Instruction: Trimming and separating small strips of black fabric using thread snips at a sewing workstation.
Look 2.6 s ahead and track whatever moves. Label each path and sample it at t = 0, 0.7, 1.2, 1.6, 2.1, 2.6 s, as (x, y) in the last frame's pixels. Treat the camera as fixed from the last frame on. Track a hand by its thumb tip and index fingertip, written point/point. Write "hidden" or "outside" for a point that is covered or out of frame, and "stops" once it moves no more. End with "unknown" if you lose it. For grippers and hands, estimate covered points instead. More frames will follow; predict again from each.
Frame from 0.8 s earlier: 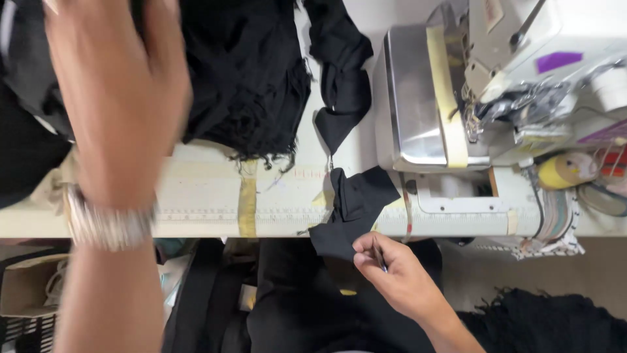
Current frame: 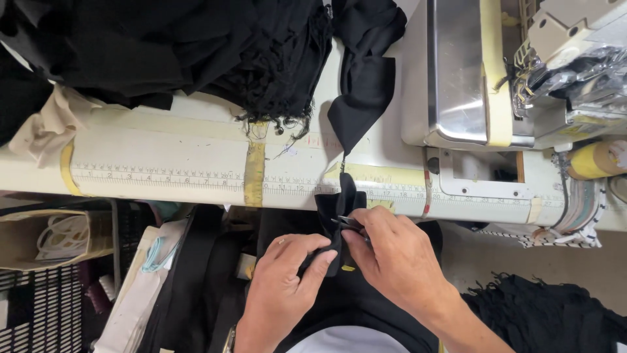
thread snips: (349, 224) (357, 190) (363, 239) (342, 204) (360, 228) (350, 205)
chain of linked black fabric strips: (363, 76) (366, 80) (370, 93) (365, 97) (353, 102) (361, 105)
small bunch of black fabric pieces: (336, 218) (346, 233) (352, 235) (332, 256) (347, 242) (331, 258)
left hand: (330, 254)/(328, 241) (338, 243)/(334, 226) (342, 226)/(362, 214) (326, 247)/(335, 246) (333, 235)/(341, 221) (331, 255)/(332, 230)
right hand: (351, 232)/(358, 221) (360, 197)/(367, 190) (372, 239)/(371, 233) (346, 209)/(354, 201) (368, 228)/(370, 222) (358, 210)/(359, 204)

